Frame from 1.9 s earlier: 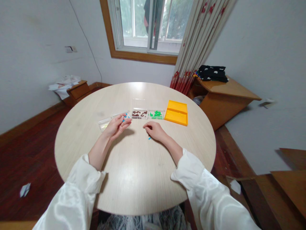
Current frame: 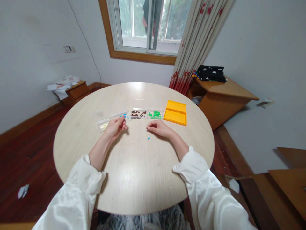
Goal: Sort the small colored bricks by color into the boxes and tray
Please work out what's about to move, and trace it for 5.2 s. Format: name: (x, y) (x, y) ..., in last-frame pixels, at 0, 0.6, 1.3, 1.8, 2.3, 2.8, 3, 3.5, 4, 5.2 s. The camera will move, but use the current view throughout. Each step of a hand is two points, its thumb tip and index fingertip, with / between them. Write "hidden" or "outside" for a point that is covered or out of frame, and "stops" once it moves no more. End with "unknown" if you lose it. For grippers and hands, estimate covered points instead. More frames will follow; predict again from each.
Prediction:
tiny blue brick: (148, 138) (148, 138) (148, 138) (148, 138) (148, 138) (148, 138) (148, 138) (148, 129) (148, 119) hidden
tiny brown brick: (147, 130) (149, 126) (150, 123) (149, 123) (147, 124) hidden hidden hidden hidden hidden
left hand: (127, 115)/(125, 121) (124, 118)/(124, 117) (123, 118)/(124, 116) (124, 119)/(124, 117) (123, 119)/(125, 117) (125, 119)/(126, 118) (125, 119)/(126, 118) (126, 119)/(127, 119) (131, 124)/(132, 123) unknown
right hand: (147, 129)/(147, 131) (147, 122)/(149, 125) (148, 120)/(151, 121) (148, 122)/(147, 120) (147, 126)/(147, 125) (144, 121)/(142, 111) (149, 120)/(146, 118) (149, 138)/(148, 139) (148, 119)/(147, 118) (128, 115)/(125, 113)

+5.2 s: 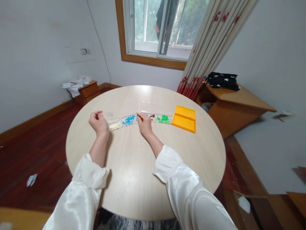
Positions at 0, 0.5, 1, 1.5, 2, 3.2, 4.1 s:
small clear plastic box: (114, 125) (116, 125) (113, 125) (115, 126) (115, 125) (99, 127) (99, 127)
clear box of brown bricks: (150, 117) (150, 117) (150, 117) (150, 117) (150, 117) (143, 116) (142, 116)
right hand: (137, 117)/(134, 115) (125, 128)/(122, 126) (122, 132)/(121, 127) (129, 128)/(124, 121) (131, 126)/(122, 103) (141, 120)/(142, 98) (146, 124)/(141, 115)

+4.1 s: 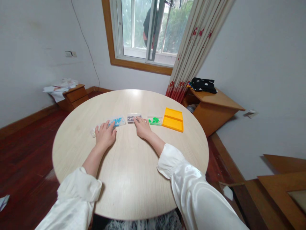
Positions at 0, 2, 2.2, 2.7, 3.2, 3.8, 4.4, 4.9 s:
clear box of brown bricks: (134, 119) (130, 118) (130, 118) (130, 118) (130, 118) (130, 118) (130, 118) (126, 119)
clear box of green bricks: (154, 121) (154, 121) (154, 121) (154, 121) (154, 121) (151, 118) (129, 110) (125, 113)
yellow hinged plastic case: (173, 120) (174, 116) (174, 117) (170, 122) (176, 124) (178, 129) stops
right hand: (138, 127)/(133, 118) (180, 113)/(181, 109) (184, 116)/(181, 114) (171, 128)/(170, 118) (172, 131)/(177, 122) (151, 124)/(152, 110) (132, 117)/(128, 107) unknown

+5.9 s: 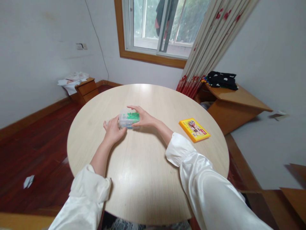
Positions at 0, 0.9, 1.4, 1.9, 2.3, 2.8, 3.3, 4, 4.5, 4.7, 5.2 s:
small clear plastic box: hidden (118, 124) (117, 124) (116, 123) (128, 126) (144, 136) (162, 127) (203, 120) stops
clear box of blue bricks: (128, 125) (137, 123) (191, 125) (195, 129) (197, 131) stops
clear box of brown bricks: (129, 121) (137, 120) (191, 121) (196, 125) (199, 129) stops
clear box of green bricks: (130, 117) (137, 115) (192, 117) (197, 121) (201, 125) stops
left hand: (125, 127)/(122, 116) (121, 125)/(118, 113) (120, 126)/(114, 116) (122, 125)/(114, 117) (132, 130)/(126, 115) (146, 142)/(144, 122) (142, 138)/(143, 124) (140, 136)/(141, 124) (134, 130)/(131, 115) (138, 144)/(134, 130) unknown
right hand: (132, 127)/(127, 107) (141, 128)/(144, 108) (188, 128)/(201, 110) unknown

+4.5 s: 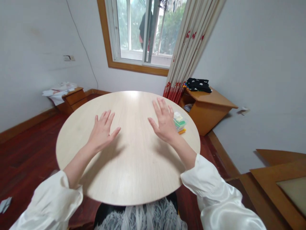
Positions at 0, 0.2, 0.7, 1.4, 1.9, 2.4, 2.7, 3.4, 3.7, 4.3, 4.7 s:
small clear plastic box: (178, 117) (178, 117) (178, 117) (178, 117) (178, 117) (176, 116) (160, 113) (131, 124) (131, 123) (133, 123) (137, 122)
left hand: (120, 129)/(117, 117) (125, 143)/(122, 131) unknown
right hand: (149, 120)/(151, 103) (134, 139)/(135, 126) (134, 141)/(135, 131) (135, 140)/(135, 131) (146, 135)/(147, 141) (176, 119)/(179, 111) (160, 117)/(161, 109) (131, 126)/(130, 119) (132, 126)/(130, 119) (138, 124)/(135, 119) (142, 123)/(139, 120)

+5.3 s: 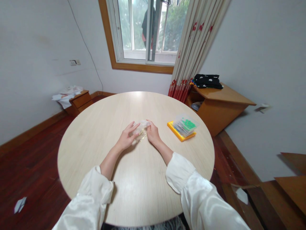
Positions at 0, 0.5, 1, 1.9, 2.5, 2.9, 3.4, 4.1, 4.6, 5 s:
small clear plastic box: (142, 125) (130, 123) (119, 121) (110, 122) (111, 123) (111, 123) (111, 123) (111, 120) stops
clear box of green bricks: (186, 124) (186, 124) (186, 124) (186, 124) (186, 124) (186, 124) (186, 124) (181, 120) (164, 119) (137, 128)
left hand: (138, 133)/(138, 125) (127, 122)/(126, 117) (112, 123)/(117, 120) (108, 127)/(101, 125) (109, 124)/(111, 121) (91, 127)/(92, 126) (103, 123)/(105, 122) (119, 126)/(118, 121) (122, 125)/(123, 123) (131, 123)/(140, 123)
right hand: (148, 124)/(145, 120) (145, 123)/(144, 119) (131, 140)/(132, 129) (128, 142)/(131, 130) (129, 141)/(126, 134) (111, 169)/(104, 159) (116, 158)/(116, 147) (178, 121)/(187, 112) (160, 120)/(164, 111) (137, 132)/(137, 122)

